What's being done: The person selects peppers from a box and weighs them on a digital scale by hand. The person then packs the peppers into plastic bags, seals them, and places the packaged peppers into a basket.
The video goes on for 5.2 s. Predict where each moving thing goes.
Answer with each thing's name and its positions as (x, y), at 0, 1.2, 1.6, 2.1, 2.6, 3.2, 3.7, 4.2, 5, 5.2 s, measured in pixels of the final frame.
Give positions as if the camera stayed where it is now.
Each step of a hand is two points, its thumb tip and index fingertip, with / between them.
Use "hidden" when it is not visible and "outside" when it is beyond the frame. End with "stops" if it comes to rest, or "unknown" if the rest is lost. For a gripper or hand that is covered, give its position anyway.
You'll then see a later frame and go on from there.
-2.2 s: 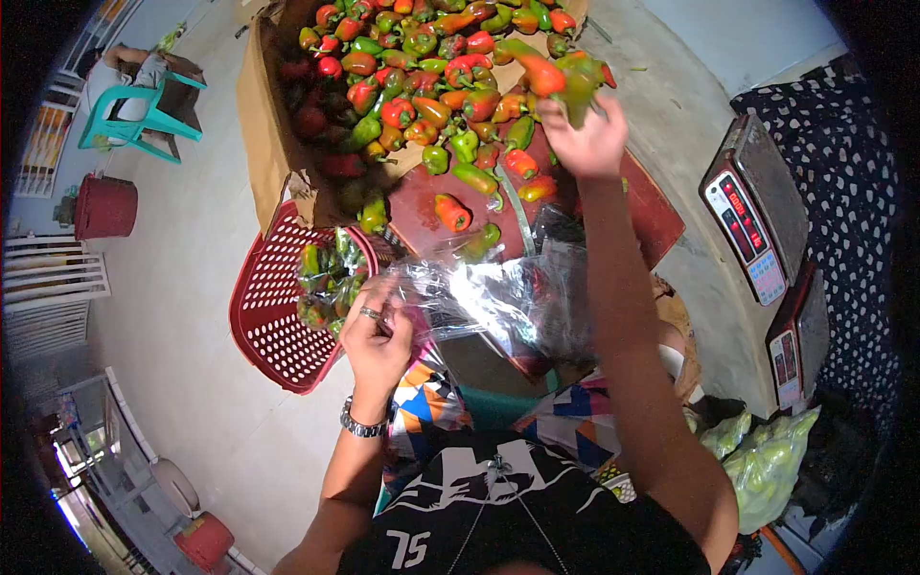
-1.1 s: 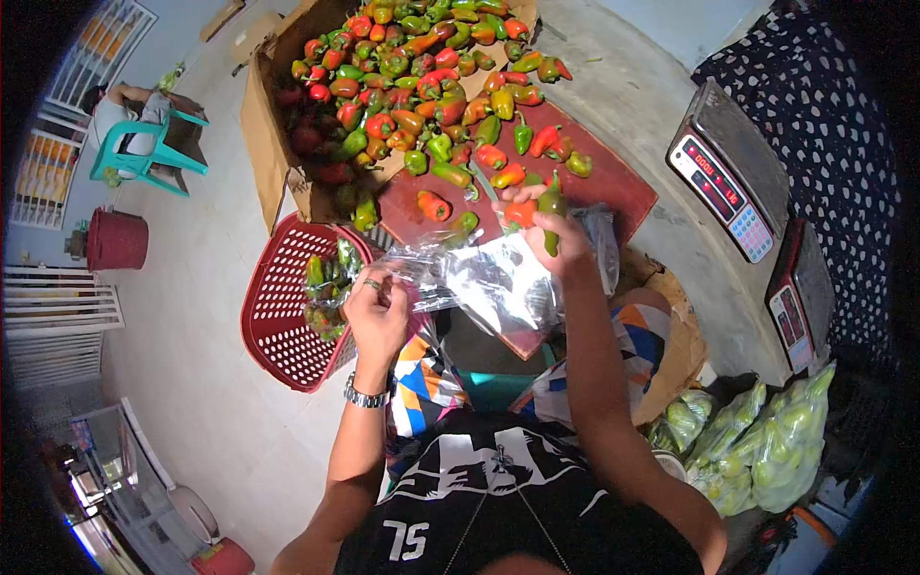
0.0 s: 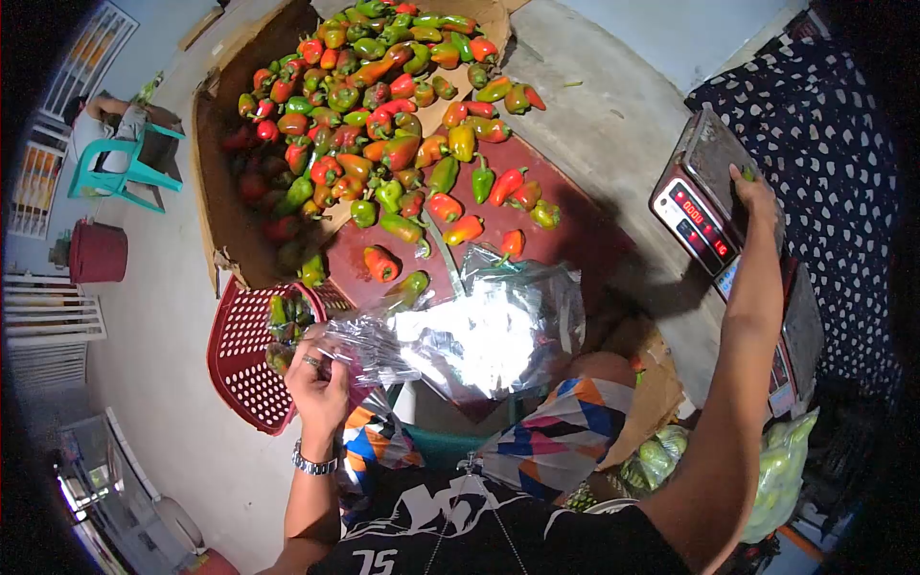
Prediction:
pair of red and green peppers: (747, 175) (752, 196) stops
large green-orange pepper: hidden (475, 140) (482, 186) (653, 249) (768, 241) stops
small bright green pepper: (482, 183) (482, 183) (482, 183) (482, 183) (482, 183) (482, 183) (482, 183) (482, 183) (475, 164) (619, 152)
right hand: (731, 165)/(758, 176) (503, 122)/(473, 107) (502, 135)/(459, 133) (683, 226)/(656, 218) (766, 231)/(768, 240) (782, 231)/(778, 246) (586, 365)/(604, 351) (611, 357)/(619, 364) (468, 175)/(491, 169) (607, 158)/(617, 158)

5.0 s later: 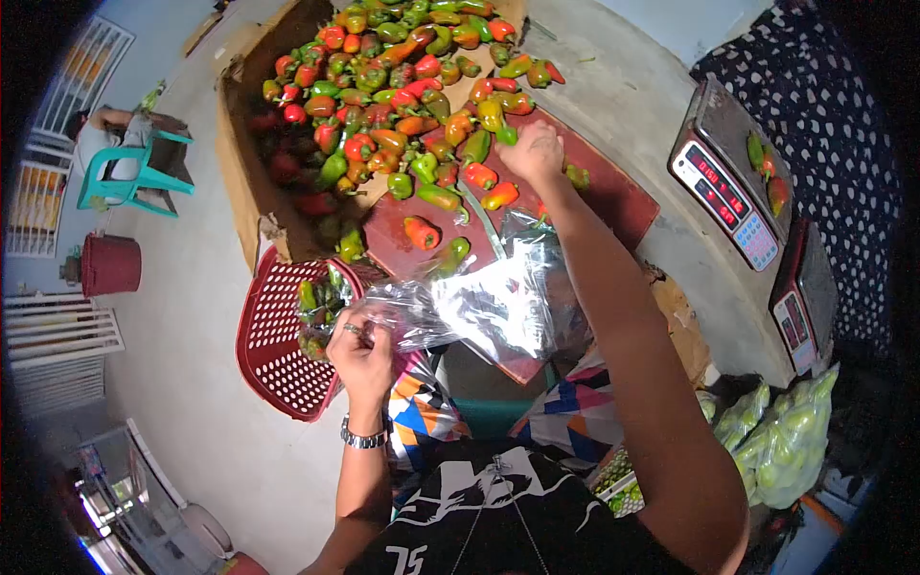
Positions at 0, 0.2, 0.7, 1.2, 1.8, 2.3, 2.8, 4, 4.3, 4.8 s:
clear plastic bag: (402, 313) (408, 315) (413, 313) (414, 316) (415, 315) (413, 305) (419, 305) (492, 298) (481, 302) (481, 327)
pair of red and green peppers: (760, 155) (760, 155) (760, 155) (760, 155) (760, 155) (760, 155) (754, 152) (517, 335) (498, 362) (487, 358)
small bright green pepper: (506, 134) (640, 115) (752, 154) (748, 159) (750, 164) (750, 164) (745, 156) (559, 375) (521, 388) (514, 404)
left hand: (377, 326)/(377, 311) (378, 320)/(378, 312) (384, 318)/(387, 310) (380, 322)/(383, 312) (387, 325)/(391, 315) (384, 323)/(380, 298) (391, 317)/(389, 295) (478, 348)/(503, 265) (468, 351)/(481, 290) (464, 336)/(465, 263)
right hand: (500, 144)/(520, 139) (629, 122)/(637, 122) (756, 172)/(767, 159) (753, 177)/(758, 172) (617, 349)/(655, 315) (663, 311)/(679, 291) (740, 162)/(744, 132) (548, 373)/(522, 321) (506, 383)/(486, 332) (497, 419)/(481, 369)

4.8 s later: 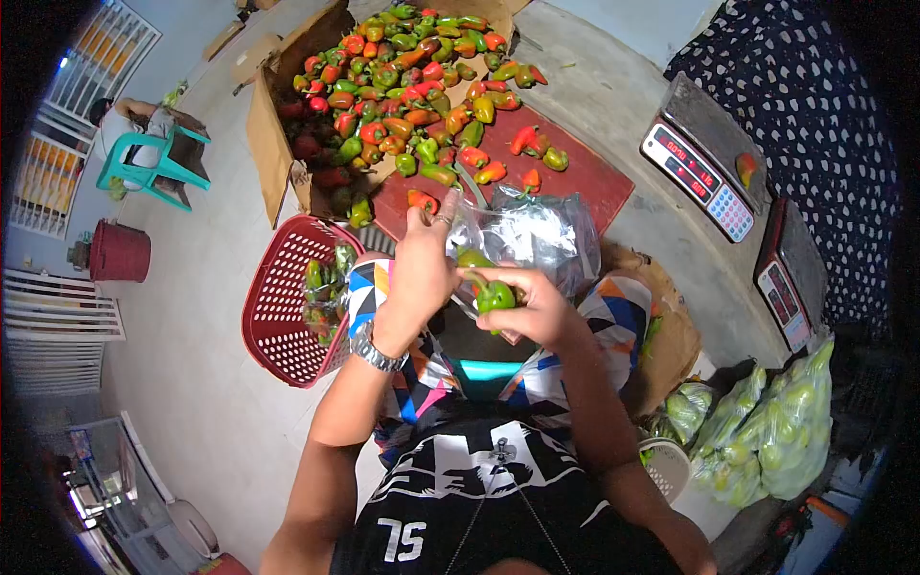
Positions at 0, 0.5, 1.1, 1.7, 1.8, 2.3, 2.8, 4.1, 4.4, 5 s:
clear plastic bag: (469, 252) (480, 262) (496, 270) (502, 194) (506, 183) (519, 164) (487, 173) (507, 241) (500, 237) (494, 236)
large green-orange pepper: (745, 170) (745, 170) (745, 170) (745, 170) (745, 170) (745, 170) (744, 162) (520, 231) (499, 231) (489, 272)
small bright green pepper: (494, 298) (493, 279) (505, 242) (505, 216) (505, 213) hidden hidden hidden hidden hidden
left hand: (455, 264)/(455, 193) (464, 290)/(486, 223) (474, 272)/(481, 210) (474, 208)/(475, 160) (472, 200)/(473, 146) (473, 178)/(487, 116) (448, 187)/(463, 115) (489, 246)/(512, 197) (465, 226)/(483, 166) (455, 220)/(465, 147)
right hand: (481, 325)/(467, 281) (477, 300)/(485, 251) (494, 265)/(506, 240) (545, 201)/(567, 186) (552, 189)/(570, 176) (568, 166)/(561, 139) (731, 156)/(756, 152) (511, 244)/(517, 205) (531, 232)/(530, 205) (550, 198)/(536, 176)

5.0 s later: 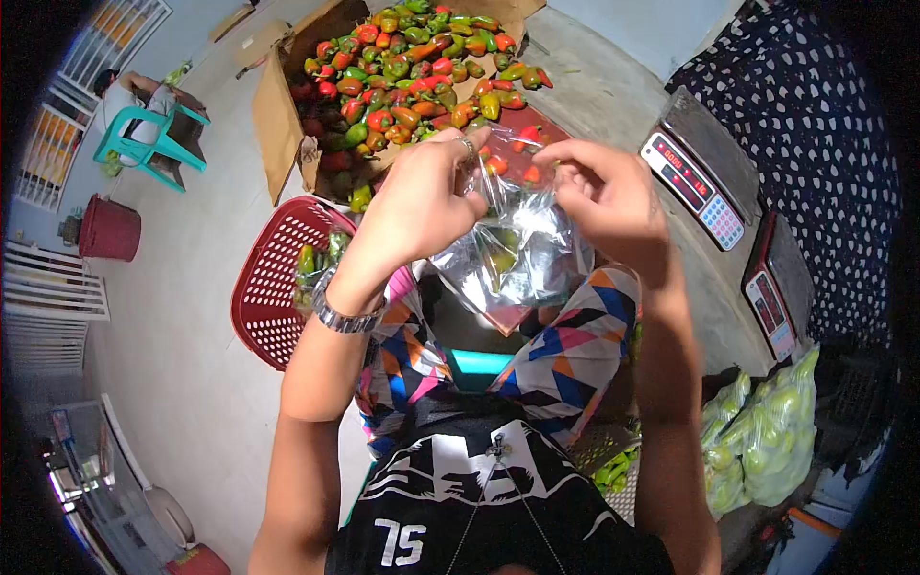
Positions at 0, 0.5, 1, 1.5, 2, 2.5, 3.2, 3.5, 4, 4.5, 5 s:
clear plastic bag: (506, 216) (481, 194) (462, 227) (485, 277) (455, 294) (458, 308) (460, 307) (463, 307) (476, 278) (641, 298) (478, 299)
large green-orange pepper: (500, 249) (487, 247) (473, 246) (488, 275) (460, 284) (455, 307) (457, 302) (461, 311) hidden hidden hidden
left hand: (470, 198)/(483, 131) (469, 195)/(484, 135) (483, 195)/(485, 171) (484, 201)/(496, 235) (487, 226)/(496, 237) (498, 255)/(501, 266) (478, 251)/(462, 278) (464, 276)/(454, 298) (468, 259)/(463, 265) (589, 242)/(601, 251) (472, 247)/(477, 245)
right hand: (563, 183)/(549, 162) (447, 172)/(442, 157) (446, 172)/(408, 150) (530, 50)/(527, 96) (469, 236)/(474, 194) (479, 229)/(512, 192) (500, 265)/(514, 248) (504, 226)/(518, 235) (517, 209)/(510, 239) (554, 263)/(547, 288) (499, 254)/(490, 276)

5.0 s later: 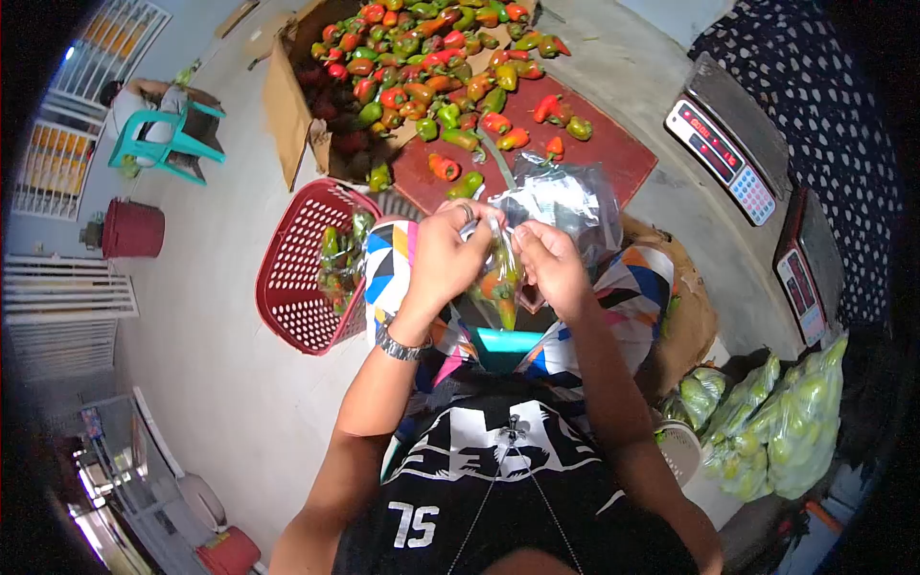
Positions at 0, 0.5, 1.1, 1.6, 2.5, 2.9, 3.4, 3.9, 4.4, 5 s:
clear plastic bag: (499, 276) (581, 207) (527, 202) (511, 270) (506, 234) (608, 403) (527, 241) (513, 288) (513, 279) (500, 300)
left hand: (490, 222)/(496, 220) (527, 198)/(538, 194) (506, 215)/(510, 213) (516, 224)/(523, 224) (524, 200)/(526, 193) (601, 311)/(612, 309) (520, 230)/(528, 219) (512, 262)/(523, 255) (508, 268)/(514, 260) (507, 273)/(515, 266)
right hand: (520, 228)/(511, 252) (529, 243)/(506, 257) (523, 230)/(504, 246) (537, 230)/(529, 237) (545, 220)/(525, 227) (561, 254)/(575, 222) (543, 237)/(544, 228) (541, 264)/(543, 252) (518, 274)/(524, 269) (527, 275)/(524, 262)

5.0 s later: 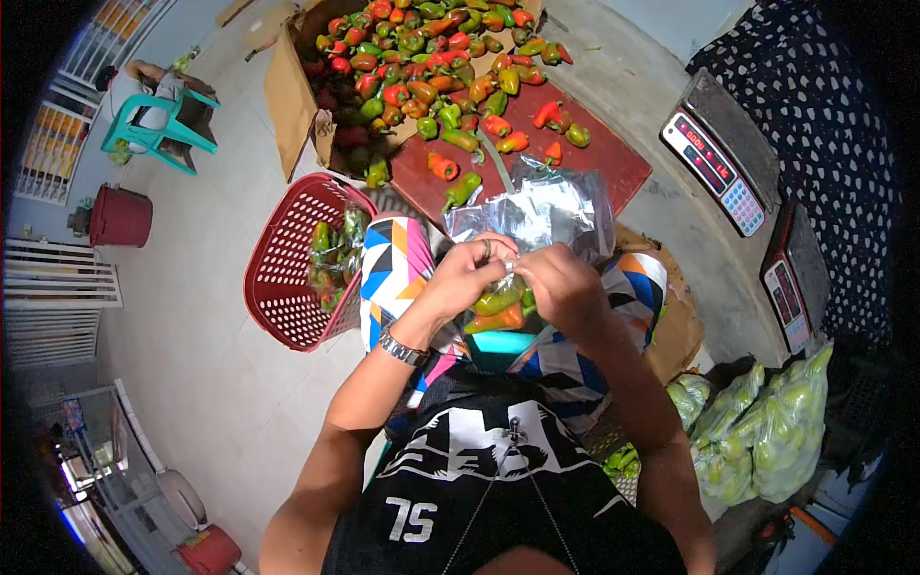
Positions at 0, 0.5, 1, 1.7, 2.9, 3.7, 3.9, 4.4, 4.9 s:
clear plastic bag: (500, 299) (511, 286) (507, 246) (506, 263) (504, 262) (496, 288) (413, 239) (331, 240) (354, 226)
left hand: (507, 273)/(515, 267) (502, 255)/(505, 244) (501, 237)/(504, 230) (499, 251)/(498, 242) (504, 261)/(511, 241) (493, 271)/(492, 264) (370, 232)/(375, 228) (308, 224)/(301, 226) (342, 216)/(347, 217)
right hand: (528, 275)/(527, 262) (513, 256)/(512, 250) (510, 249)/(515, 236) (511, 249)/(512, 241) (508, 244)/(510, 241) (520, 219)/(523, 217) (577, 231)/(584, 222) outside (728, 572)/outside

